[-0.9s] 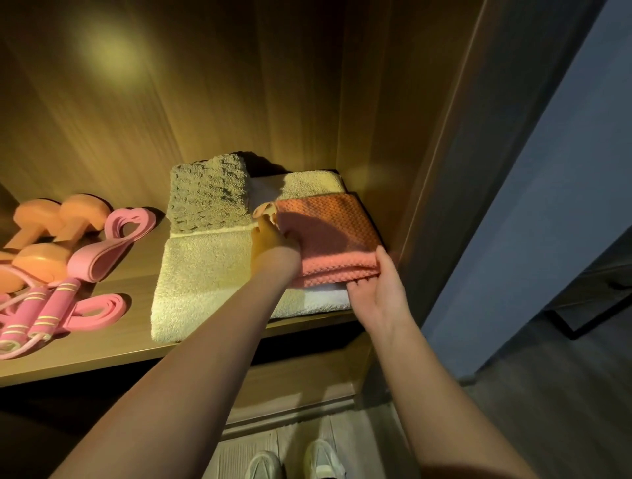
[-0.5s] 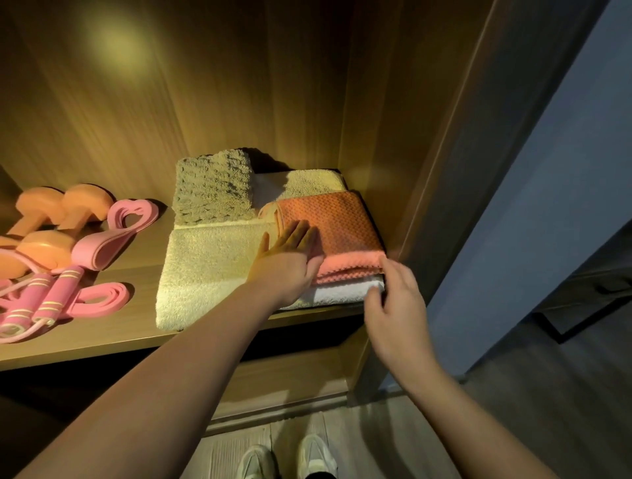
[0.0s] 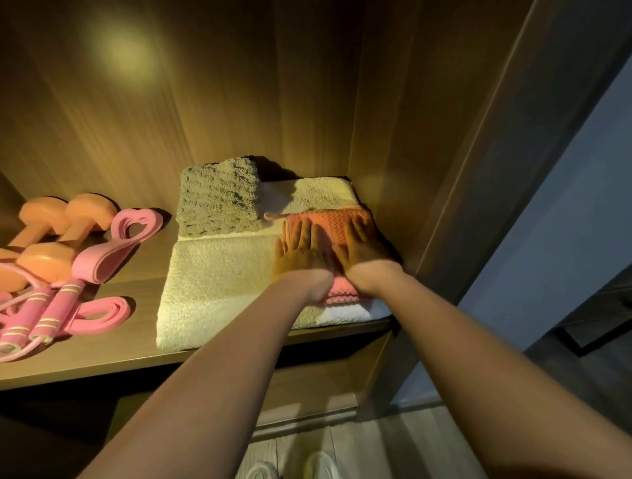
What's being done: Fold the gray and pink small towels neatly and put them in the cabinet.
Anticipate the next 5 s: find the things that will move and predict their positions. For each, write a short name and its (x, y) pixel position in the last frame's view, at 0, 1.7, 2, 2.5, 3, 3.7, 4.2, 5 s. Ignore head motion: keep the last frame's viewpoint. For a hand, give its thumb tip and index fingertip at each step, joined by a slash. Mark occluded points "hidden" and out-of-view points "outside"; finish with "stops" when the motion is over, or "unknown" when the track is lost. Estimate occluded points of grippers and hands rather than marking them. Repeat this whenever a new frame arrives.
gray small towel: (219, 198) (215, 218) (220, 264) (219, 264) (173, 229) (216, 277) (227, 257) (227, 268)
left hand: (330, 253)/(314, 228) (188, 245)/(193, 210) (187, 309)/(209, 271) (166, 247)/(154, 242) (78, 216)/(171, 230) (191, 247)/(184, 259) (186, 234)/(182, 240) (218, 267)/(216, 232)
right hand: (335, 244)/(351, 217) (226, 224)/(221, 225) (232, 277)/(242, 275) (230, 240)/(263, 239) (204, 202)/(199, 208) (236, 238)/(259, 251) (254, 227)/(280, 214) (235, 257)/(237, 228)

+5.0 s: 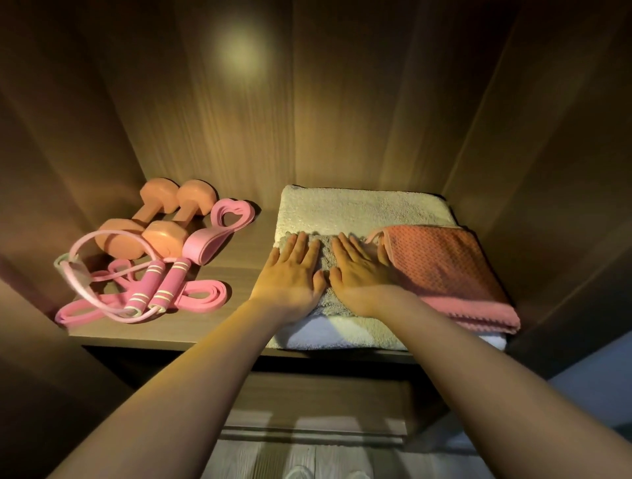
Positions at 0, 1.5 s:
left hand: (324, 272)/(316, 236) (370, 278)/(354, 239)
right hand: (333, 263)/(335, 234) (411, 268)/(420, 246)

